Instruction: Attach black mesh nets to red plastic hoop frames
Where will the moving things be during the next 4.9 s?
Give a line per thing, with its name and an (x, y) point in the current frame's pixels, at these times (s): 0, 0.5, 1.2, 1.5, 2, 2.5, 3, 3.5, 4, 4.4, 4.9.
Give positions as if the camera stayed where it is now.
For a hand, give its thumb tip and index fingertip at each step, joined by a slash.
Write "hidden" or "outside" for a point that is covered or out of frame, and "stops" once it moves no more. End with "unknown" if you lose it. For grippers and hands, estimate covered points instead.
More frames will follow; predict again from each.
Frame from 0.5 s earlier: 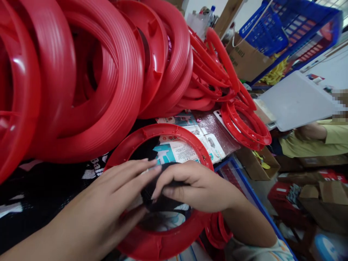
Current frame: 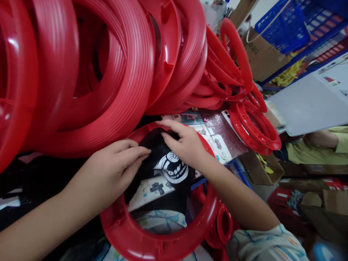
black mesh net with white logo: (166, 170) (165, 160) (163, 161) (159, 161) (155, 163) (152, 164) (156, 164) (161, 163) (162, 163) (163, 162) (166, 164)
left hand: (146, 154)/(150, 148) (141, 157)/(144, 147) (138, 158)/(144, 151) (140, 158)/(142, 148) (139, 162)/(143, 156) (135, 162)/(143, 154) (138, 159)/(144, 148) (140, 162)/(150, 153) (135, 162)/(149, 154) (138, 162)/(151, 152) (144, 156)/(148, 134)
right hand: (164, 134)/(153, 125) (165, 137)/(151, 135) (159, 143)/(147, 139) (156, 147)/(146, 138) (152, 146)/(153, 146) (151, 153)/(152, 149) (155, 145)/(154, 135) (159, 132)/(153, 128) (158, 133)/(153, 132) (156, 133)/(156, 136) (157, 132)/(161, 134)

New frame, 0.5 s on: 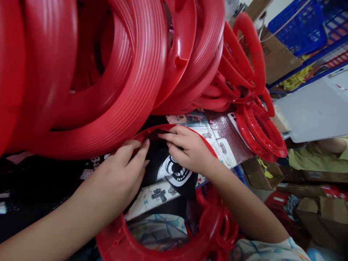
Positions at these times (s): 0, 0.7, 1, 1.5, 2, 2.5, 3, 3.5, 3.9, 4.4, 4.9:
black mesh net with white logo: (170, 167) (167, 166) (163, 167) (158, 168) (155, 170) (160, 171) (165, 170) (166, 169) (167, 168) (170, 169) (172, 168)
left hand: (143, 162)/(147, 150) (141, 163)/(146, 155) (143, 163)/(145, 152) (141, 167)/(145, 159) (136, 167)/(146, 158) (141, 164)/(146, 151) (142, 167)/(152, 156) (137, 168)/(151, 158) (141, 167)/(153, 155) (146, 159)/(152, 136) (148, 166)/(155, 164)
right hand: (170, 142)/(155, 138) (164, 147)/(150, 142) (160, 151)/(149, 141) (156, 150)/(156, 149) (154, 158)/(155, 152) (160, 149)/(158, 138) (164, 135)/(158, 130) (162, 136)/(157, 133) (160, 135)/(160, 138) (162, 134)/(165, 136) (176, 135)/(175, 140)

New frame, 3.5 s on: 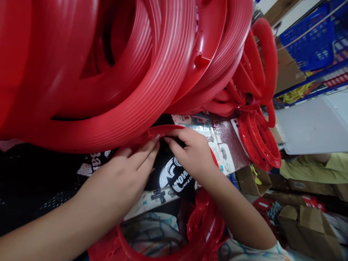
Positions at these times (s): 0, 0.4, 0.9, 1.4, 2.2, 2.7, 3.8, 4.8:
left hand: (140, 169)/(154, 159) (144, 168)/(156, 156) (149, 160)/(157, 136) (151, 167)/(157, 164) (146, 174)/(162, 164) (148, 173)/(164, 163) (164, 161)/(172, 146) (165, 157)/(168, 138)
right hand: (168, 137)/(163, 134) (166, 136)/(165, 138) (167, 135)/(170, 137) (183, 137)/(180, 143) (178, 134)/(177, 138) (181, 134)/(182, 138) (180, 133)/(178, 139) (187, 135)/(184, 138)

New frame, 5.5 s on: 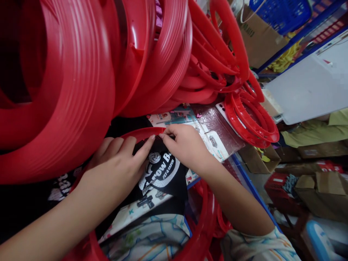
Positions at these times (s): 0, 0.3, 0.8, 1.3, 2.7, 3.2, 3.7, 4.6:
red plastic hoop frame: (140, 204) (140, 205) (140, 205) (138, 207) (139, 207) (140, 203) (139, 205) (143, 212)
black mesh net with white logo: (153, 173) (153, 173) (153, 172) (151, 172) (152, 175) (154, 175) (154, 176) (150, 188)
left hand: (142, 157)/(152, 138) (143, 156)/(153, 135) (146, 156)/(153, 136) (140, 156)/(160, 137) (160, 151)/(166, 134) (158, 154)/(167, 136) (155, 152)/(164, 137) (178, 144)/(177, 146)
right hand: (164, 133)/(164, 139) (164, 133)/(164, 138) (163, 134)/(163, 136) (174, 136)/(173, 141) (172, 135)/(172, 143) (174, 134)/(173, 141) (173, 139)/(176, 137) (176, 151)/(182, 156)

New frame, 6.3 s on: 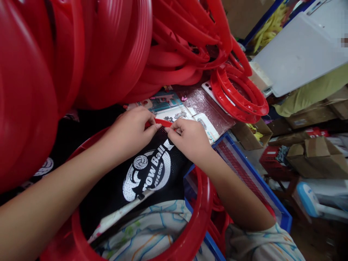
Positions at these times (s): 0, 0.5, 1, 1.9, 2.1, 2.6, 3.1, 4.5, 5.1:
red plastic hoop frame: (130, 199) (131, 198) (131, 198) (132, 196) (133, 195) (134, 194) (134, 195) (142, 192) (141, 192)
left hand: (160, 124)/(154, 129) (160, 125)/(154, 129) (161, 124)/(154, 125) (152, 133)/(159, 127) (151, 136)/(166, 130) (152, 138)/(170, 132) (148, 136)/(167, 129) (160, 123)/(158, 129) (161, 123)/(156, 128)
right hand: (169, 127)/(171, 133) (169, 128)/(170, 132) (170, 134)/(167, 133) (172, 132)/(172, 133) (175, 133)/(177, 139) (178, 132)/(180, 140) (177, 132)/(184, 142) (166, 128)/(169, 129) (172, 128)/(162, 129)

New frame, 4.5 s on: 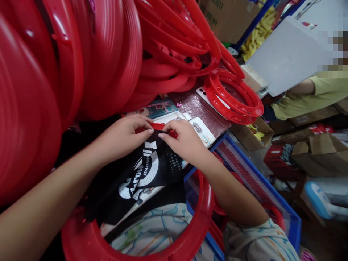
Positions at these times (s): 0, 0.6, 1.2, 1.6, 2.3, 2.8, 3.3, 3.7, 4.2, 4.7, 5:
red plastic hoop frame: (138, 196) (137, 196) (138, 196) (139, 196) (139, 195) (139, 195) (139, 196) (138, 196) (139, 192) (155, 190) (155, 191)
black mesh net with white logo: (136, 175) (135, 175) (135, 175) (136, 175) (138, 177) (139, 177) (140, 177) (138, 177) (136, 174) (142, 181) (141, 182)
left hand: (155, 130)/(154, 134) (155, 129)/(152, 134) (153, 128)/(149, 133) (151, 128)/(148, 133) (155, 137)/(163, 134) (155, 138)/(166, 132) (154, 139)/(164, 132) (154, 138)/(160, 125) (145, 136)/(150, 116) (146, 128)/(150, 121) (142, 125)/(146, 119)
right hand: (160, 133)/(164, 134) (167, 133)/(157, 135) (165, 134)/(157, 133) (166, 134)/(158, 134) (175, 137)/(166, 137) (176, 134)/(168, 132) (175, 134)/(167, 133) (175, 135)/(174, 131) (187, 144)/(184, 132) (163, 133)/(167, 130) (156, 146)/(159, 141)

